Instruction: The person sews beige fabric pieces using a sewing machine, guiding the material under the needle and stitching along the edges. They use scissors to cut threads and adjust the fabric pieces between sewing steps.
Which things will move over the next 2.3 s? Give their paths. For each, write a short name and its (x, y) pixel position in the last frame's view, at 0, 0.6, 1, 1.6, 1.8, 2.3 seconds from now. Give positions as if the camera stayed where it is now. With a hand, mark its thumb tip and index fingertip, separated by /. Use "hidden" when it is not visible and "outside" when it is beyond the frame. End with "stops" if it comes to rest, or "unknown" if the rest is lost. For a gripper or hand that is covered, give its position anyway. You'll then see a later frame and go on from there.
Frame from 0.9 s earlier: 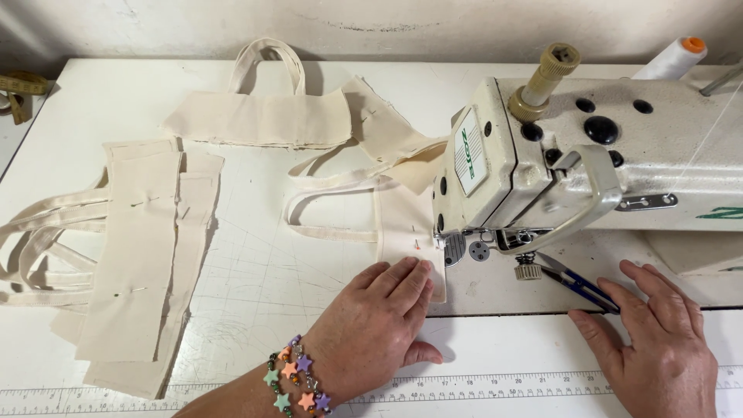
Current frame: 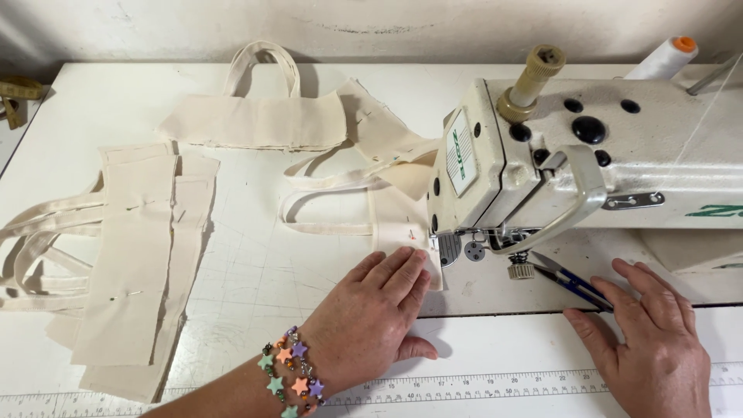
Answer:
beige fabric piece with loop handles and red pin: (401, 230) (400, 221) (400, 221) (400, 215) (399, 213) (397, 203)
left hand: (441, 360)/(424, 273) (436, 342)/(420, 265) (436, 339)/(419, 265) (434, 332)/(421, 256) (433, 327)/(421, 252) (431, 306)/(423, 238)

